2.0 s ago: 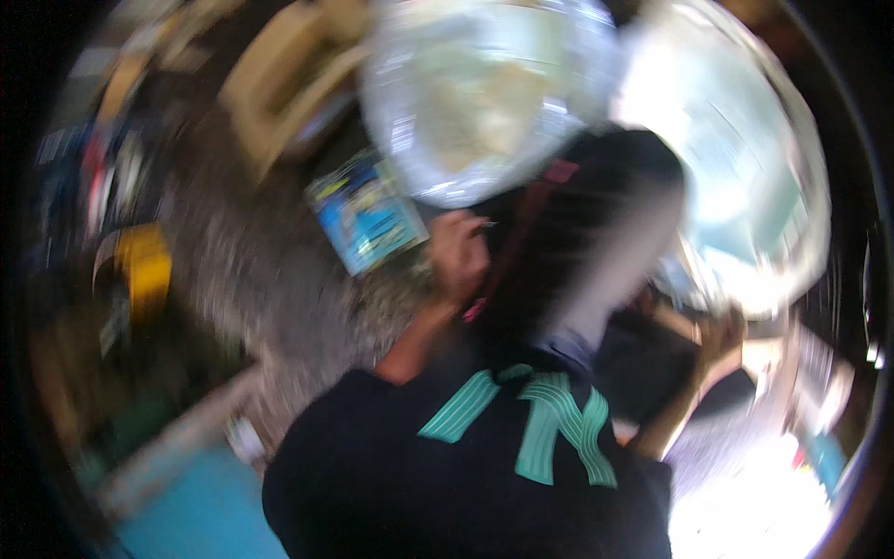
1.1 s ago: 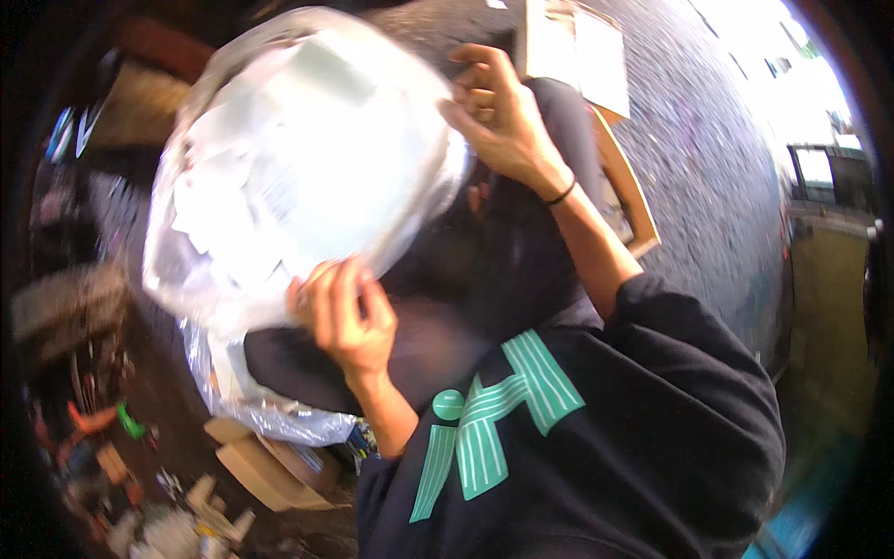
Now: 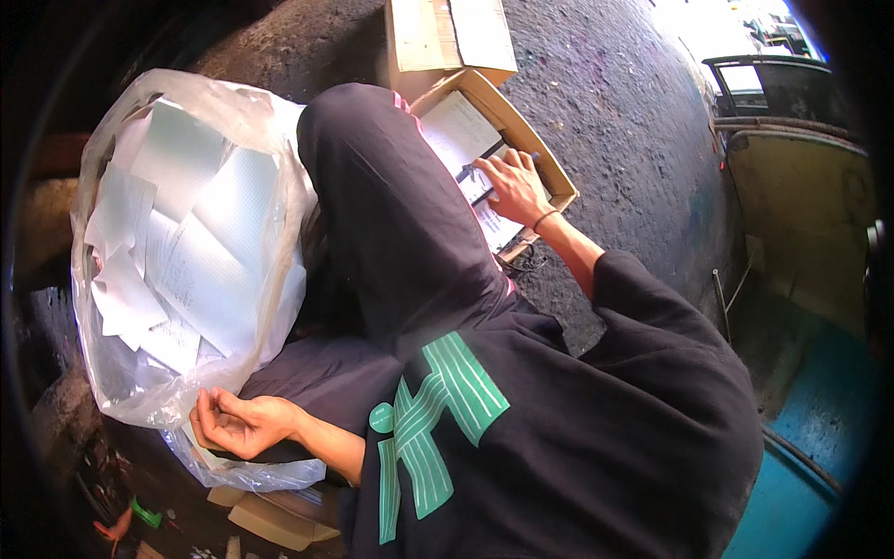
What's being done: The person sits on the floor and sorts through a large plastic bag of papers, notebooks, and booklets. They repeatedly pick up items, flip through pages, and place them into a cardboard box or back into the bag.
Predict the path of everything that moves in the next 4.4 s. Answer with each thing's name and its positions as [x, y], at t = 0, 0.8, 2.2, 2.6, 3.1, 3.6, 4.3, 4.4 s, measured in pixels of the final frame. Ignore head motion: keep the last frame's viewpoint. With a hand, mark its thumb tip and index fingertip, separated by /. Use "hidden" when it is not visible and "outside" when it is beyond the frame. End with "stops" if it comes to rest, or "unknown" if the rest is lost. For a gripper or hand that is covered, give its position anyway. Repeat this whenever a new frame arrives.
lined school notebook: [468, 157] outside [118, 292] [138, 357] [121, 323] [84, 357] [92, 345] [103, 347]
torn paper piece with drawings: hidden hidden [117, 297] [139, 325] [123, 324] hidden hidden hidden
left hand: [207, 394]/[199, 391] [179, 383]/[130, 324] [136, 380]/[128, 337] [159, 409]/[141, 384] [120, 376]/[103, 397] [112, 331]/[72, 357] [119, 328]/[87, 362] [124, 331]/[91, 359]
right hand: [495, 198]/[477, 160] outside [149, 232]/[100, 231] [84, 280]/[45, 272] [80, 286]/[81, 264] [96, 307]/[85, 314] [117, 322]/[113, 318] [120, 324]/[113, 320]

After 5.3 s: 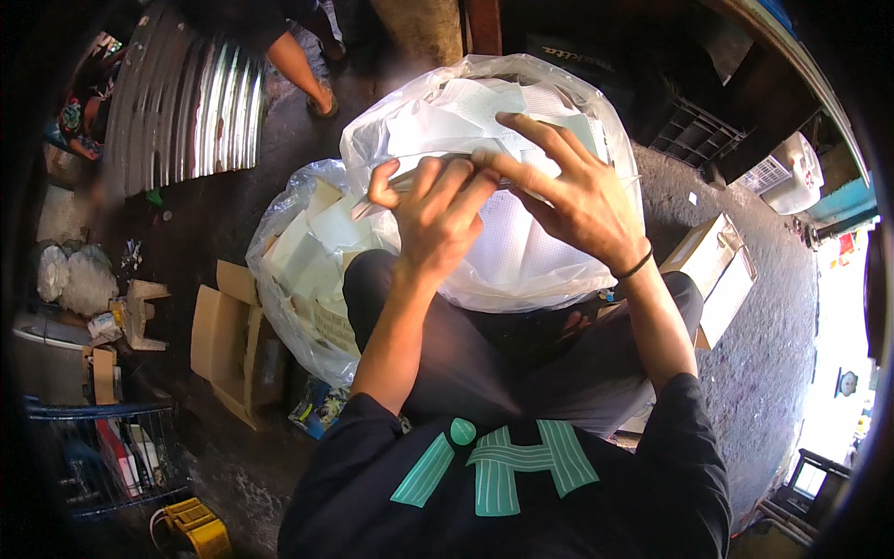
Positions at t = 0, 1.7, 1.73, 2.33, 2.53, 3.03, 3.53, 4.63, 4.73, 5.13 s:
lined school notebook: [475, 168] [534, 169] [535, 172] [516, 174] [516, 171] [528, 172] [530, 168] [529, 175] [531, 179] [527, 191]
left hand: [467, 183]/[489, 179] [503, 203]/[541, 178] [505, 207]/[543, 179] [500, 200]/[500, 179] [499, 204]/[501, 177] [498, 199]/[513, 179] [494, 194]/[506, 171] [489, 199]/[492, 186] [494, 204]/[499, 190] [500, 207]/[506, 197]
right hand: [522, 191]/[487, 153] [559, 187]/[546, 184] [559, 191]/[545, 188] [550, 205]/[537, 190] [552, 200]/[518, 169] [557, 195]/[533, 174] [566, 188]/[552, 163] [579, 195]/[562, 164] [564, 193]/[545, 174] [566, 171]/[568, 161]

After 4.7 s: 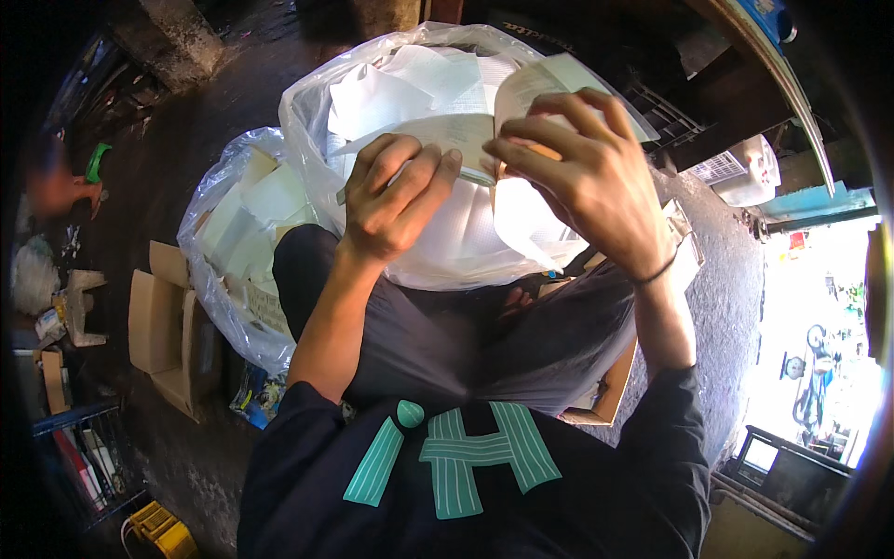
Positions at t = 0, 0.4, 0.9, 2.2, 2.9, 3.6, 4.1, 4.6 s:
lined school notebook: [489, 151] [483, 163] [456, 170] [438, 191] [455, 219] [461, 230] [449, 210] [455, 181]
left hand: [445, 176]/[452, 161] [452, 179]/[460, 169] [446, 156]/[444, 175] [450, 177]/[423, 158] [433, 197]/[446, 181] [403, 215]/[434, 198] [395, 202]/[409, 186] [375, 191]/[389, 164]
right hand: [525, 169]/[506, 147] [528, 146]/[531, 136] [494, 170]/[498, 160] [490, 197]/[451, 164] [502, 197]/[511, 186] [504, 253]/[486, 227] [447, 230]/[493, 200] [515, 213]/[506, 176]

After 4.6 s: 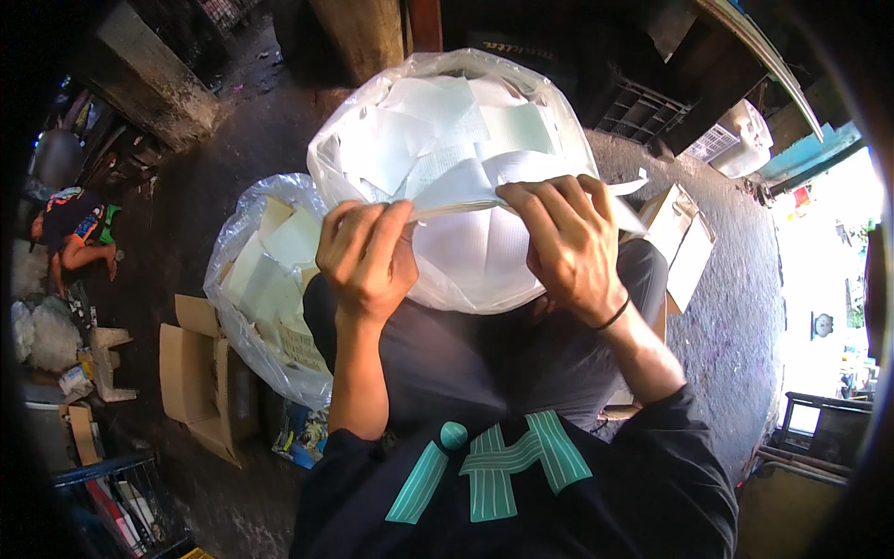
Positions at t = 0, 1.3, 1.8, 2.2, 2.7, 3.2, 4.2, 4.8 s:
lined school notebook: [468, 200] [265, 270] [534, 385] [506, 387] [429, 296] [509, 144] [479, 222] [366, 175]
pale green notebook cover: hidden [689, 150] [248, 216] [272, 258] stops
torn paper piece with drawings: hidden [228, 250] [535, 360] [500, 362] [431, 261] [533, 134] [520, 175] [510, 144]
left hand: [395, 220]/[405, 193] [155, 279]/[173, 264] [472, 329]/[479, 341] [448, 343]/[463, 345] [371, 226]/[377, 220] [465, 141]/[409, 112] [485, 200]/[477, 178] [328, 153]/[318, 135]
right hand: [527, 220]/[514, 187] [766, 143]/[779, 125] [271, 73]/[284, 70] [297, 186]/[310, 182] [463, 269]/[464, 224] [549, 118]/[517, 128] [507, 186]/[494, 190] [464, 206]/[505, 152]

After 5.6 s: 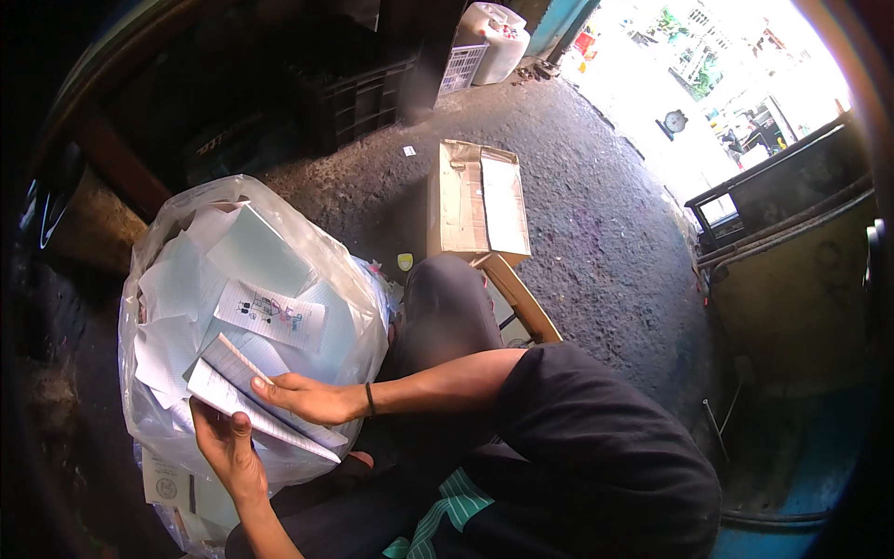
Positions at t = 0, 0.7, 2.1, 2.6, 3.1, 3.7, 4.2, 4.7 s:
lined school notebook: [258, 398] [264, 383] [245, 408] [236, 405] [272, 358] [269, 340] [275, 339] [317, 386]
white lined paper sheet: hidden hidden [159, 442] [142, 457] [83, 409] [179, 342] stops
left hand: [241, 416]/[213, 377] [251, 397]/[236, 385] [125, 487]/[123, 493] [110, 506]/[109, 510] unknown
right hand: [251, 380]/[246, 412] [267, 374]/[286, 406] [265, 364]/[274, 327] [261, 374]/[273, 367] [295, 286]/[294, 294] [267, 321]/[295, 327] [266, 317]/[303, 327] [335, 342]/[340, 333]

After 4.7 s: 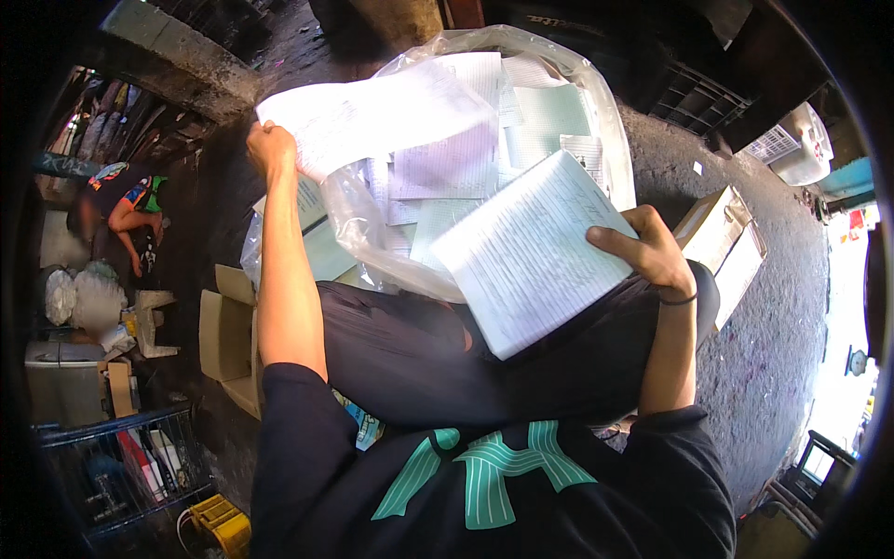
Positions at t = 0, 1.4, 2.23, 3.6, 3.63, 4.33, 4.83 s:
lined school notebook: [538, 252] [552, 246] [544, 207] [515, 240] [517, 234] [508, 217] [508, 227]
white lined paper sheet: hidden [418, 164] [426, 110] [426, 110] [426, 110] hidden hidden
left hand: [273, 113]/[277, 116] [335, 141]/[334, 137] [527, 229]/[530, 182] [443, 177]/[472, 135] [450, 178]/[476, 132] [513, 279]/[535, 214] [488, 263]/[513, 191]
right hand: [592, 235]/[590, 234] [616, 170]/[610, 188] [576, 164]/[560, 182] [559, 183]/[557, 181] [559, 180]/[557, 181] [543, 175]/[528, 194] [525, 185]/[504, 193]

